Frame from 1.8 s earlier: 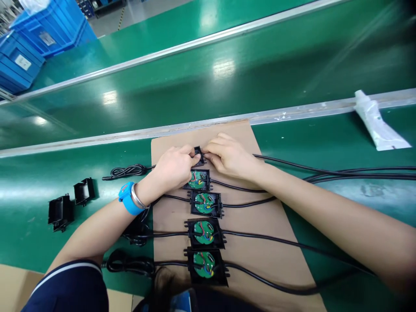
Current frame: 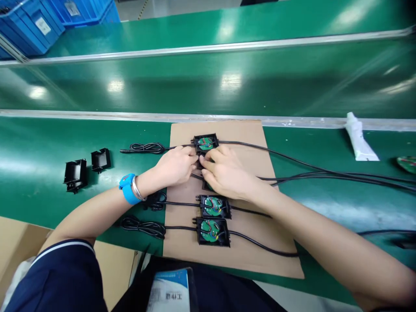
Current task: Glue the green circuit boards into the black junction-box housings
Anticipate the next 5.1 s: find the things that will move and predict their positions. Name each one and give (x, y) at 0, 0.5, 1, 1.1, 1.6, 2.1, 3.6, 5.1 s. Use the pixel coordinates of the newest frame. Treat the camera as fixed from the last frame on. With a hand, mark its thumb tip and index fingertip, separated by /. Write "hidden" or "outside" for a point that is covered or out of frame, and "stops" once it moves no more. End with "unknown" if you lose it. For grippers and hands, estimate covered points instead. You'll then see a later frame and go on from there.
bunch of wired black junction boxes: (211, 198) (211, 198) (202, 150) (197, 141) (201, 127) (156, 57) (151, 129) (151, 129)
black plastic housing stack: (75, 174) (75, 174) (75, 174) (75, 174) (75, 174) hidden (68, 270) (213, 231)
black plastic housing: (101, 159) (101, 159) (101, 159) (101, 159) (101, 159) (101, 159) (102, 235) (200, 195)
left hand: (239, 161)/(239, 160) (204, 231)/(209, 172) (204, 167)/(196, 156) (214, 170)/(204, 146) (198, 161)/(200, 145) (175, 82)/(168, 56) (161, 205)/(161, 203) (100, 219)/(105, 201)
right hand: (247, 163)/(245, 158) (290, 241)/(285, 191) (297, 164)/(298, 160) (288, 151)/(287, 141) (346, 163)/(333, 156) outside (158, 173)/(163, 169) (261, 201)/(264, 195)

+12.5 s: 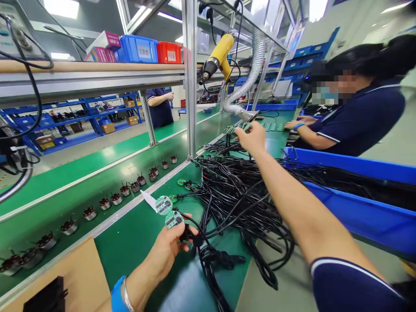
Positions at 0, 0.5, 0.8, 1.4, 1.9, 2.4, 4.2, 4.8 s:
round green circuit board with cables: hidden (267, 169) hidden hidden hidden hidden outside (9, 308)
round green circuit board with cables: hidden (198, 201) hidden hidden hidden hidden hidden outside
pair of green circuit boards with cables: (169, 212) hidden hidden hidden hidden outside hidden hidden
left hand: (229, 214)/(234, 213) (201, 274)/(195, 257) unknown
right hand: (278, 127)/(280, 127) (331, 176)/(329, 179) unknown

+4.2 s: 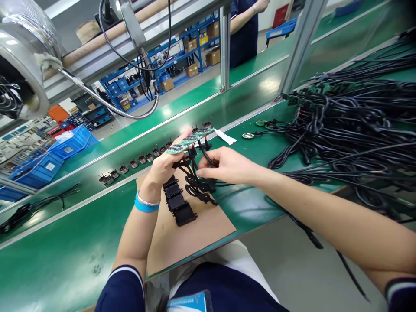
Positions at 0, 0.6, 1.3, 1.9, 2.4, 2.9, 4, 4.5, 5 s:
round green circuit board with cables: (200, 133) (214, 126) (164, 108) (126, 110) (105, 134) (159, 186) (177, 185) (171, 176) (178, 175)
round green circuit board with cables: (188, 140) (201, 132) (162, 101) (130, 95) (127, 111) (180, 195) (192, 189) stops
round green circuit board with cables: (176, 148) (188, 138) (138, 78) (129, 79) (150, 88) (194, 201) (206, 199) stops
left hand: (223, 148)/(225, 130) (243, 139)/(242, 132) (263, 137)/(264, 132) (212, 126)/(212, 141) (138, 167)/(142, 162) (201, 204)/(204, 195) (197, 184)/(198, 189) (196, 179)/(199, 186) (202, 176)/(202, 180)
right hand: (242, 167)/(249, 166) (243, 156)/(251, 154) (224, 106)/(255, 122) (222, 100)/(251, 104) unknown

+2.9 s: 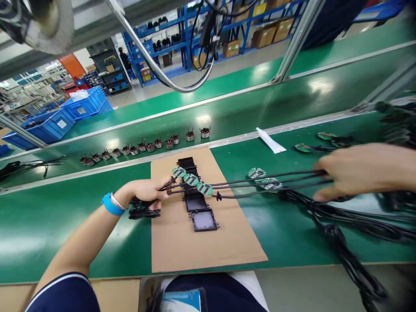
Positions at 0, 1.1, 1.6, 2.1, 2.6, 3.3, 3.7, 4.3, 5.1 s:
round green circuit board with cables: (179, 173) (198, 175) (191, 160) (194, 158) stops
round green circuit board with cables: (191, 180) (206, 177) (206, 177) (206, 177) (206, 177) (206, 177) (206, 183) (205, 175) (189, 172)
round green circuit board with cables: (205, 189) (218, 190) stops
left hand: (215, 197)/(219, 186) (214, 174)/(214, 179) (213, 166)/(213, 174) (217, 164)/(216, 167) (211, 164)/(209, 166) (226, 181)/(223, 179) (228, 190)/(227, 192) (220, 176)/(219, 184) (209, 177)/(209, 180)
right hand: (344, 178)/(357, 168) (243, 168)/(238, 166) (243, 154)/(245, 160) (246, 158)/(245, 161) (248, 148)/(251, 153) (244, 162)/(245, 163) (243, 180)/(240, 178) (245, 172)/(257, 177) (266, 149)/(263, 150)

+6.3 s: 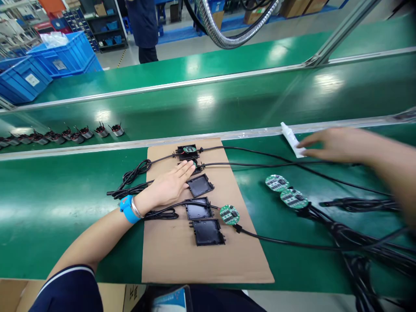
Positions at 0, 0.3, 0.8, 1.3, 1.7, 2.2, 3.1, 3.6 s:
round green circuit board with cables: (189, 150) (189, 150) (189, 150) (191, 146) (195, 141) stops
round green circuit board with cables: (194, 166) (193, 163) (197, 163) (199, 159) stops
round green circuit board with cables: (229, 214) (229, 214) (229, 214) (229, 214) (229, 214) (216, 191) (195, 171) (191, 164)
pair of green circuit boards with cables: (286, 191) (286, 191) (286, 191) (286, 191) (286, 191) (286, 191) (286, 191) (273, 178)
left hand: (232, 180)/(239, 164) (224, 174)/(225, 156) (221, 170)/(231, 162) (202, 156)/(204, 156) (218, 173)/(216, 166) (213, 190)/(214, 192) (198, 192)/(196, 193) (279, 198)/(291, 180)

